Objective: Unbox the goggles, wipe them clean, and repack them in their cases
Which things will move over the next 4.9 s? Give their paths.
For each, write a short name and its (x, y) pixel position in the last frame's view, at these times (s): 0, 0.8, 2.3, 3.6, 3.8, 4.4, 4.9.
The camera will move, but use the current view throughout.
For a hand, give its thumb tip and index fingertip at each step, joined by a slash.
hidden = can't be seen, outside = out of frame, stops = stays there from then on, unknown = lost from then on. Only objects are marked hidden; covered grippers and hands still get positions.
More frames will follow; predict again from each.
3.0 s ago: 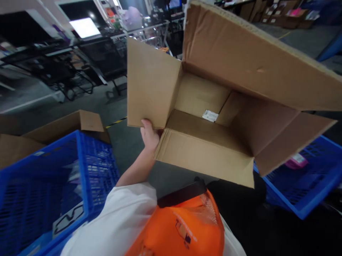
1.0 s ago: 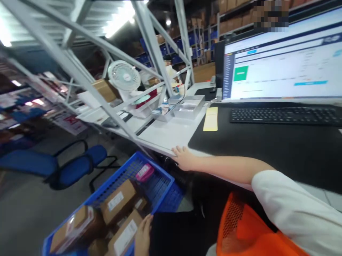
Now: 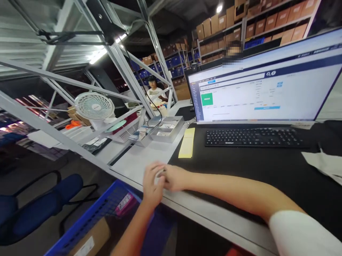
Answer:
left hand: (165, 177)/(167, 167) (208, 162)/(212, 157) (196, 143)/(200, 143) (201, 153)/(202, 146) (201, 153)/(202, 145) (204, 153)/(206, 149) (207, 157)/(208, 149)
right hand: (161, 183)/(157, 178) (200, 172)/(204, 177) (204, 158)/(199, 153) (206, 157)/(205, 159) (205, 158)/(204, 159) stops

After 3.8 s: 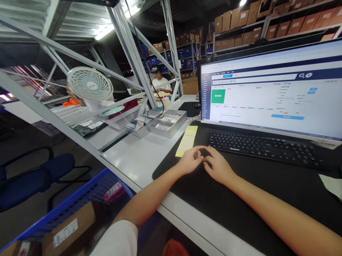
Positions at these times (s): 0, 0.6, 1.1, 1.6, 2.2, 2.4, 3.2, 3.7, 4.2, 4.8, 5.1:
left hand: (202, 157)/(205, 147) (206, 157)/(208, 152) (208, 162)/(210, 153) (208, 162)/(209, 153) (207, 160)/(208, 151) (208, 160)/(208, 150) (204, 153)/(203, 145) (208, 156)/(206, 146) (191, 146)/(189, 134) (191, 147)/(188, 131) (192, 150)/(189, 131)
right hand: (205, 162)/(204, 163) (203, 163)/(204, 163) (204, 164)/(204, 162) (204, 164)/(202, 162) (202, 165)/(201, 159) (203, 164)/(204, 160) (205, 162)/(205, 164) (207, 165)/(200, 155) (233, 160)/(231, 160) outside outside

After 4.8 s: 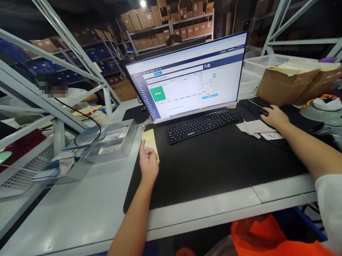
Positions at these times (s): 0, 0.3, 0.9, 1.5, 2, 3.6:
left hand: (154, 153)/(144, 139) (156, 156)/(144, 139) (155, 156)/(146, 143) (165, 158)/(162, 146) (169, 156)/(166, 144) (174, 160)/(175, 147)

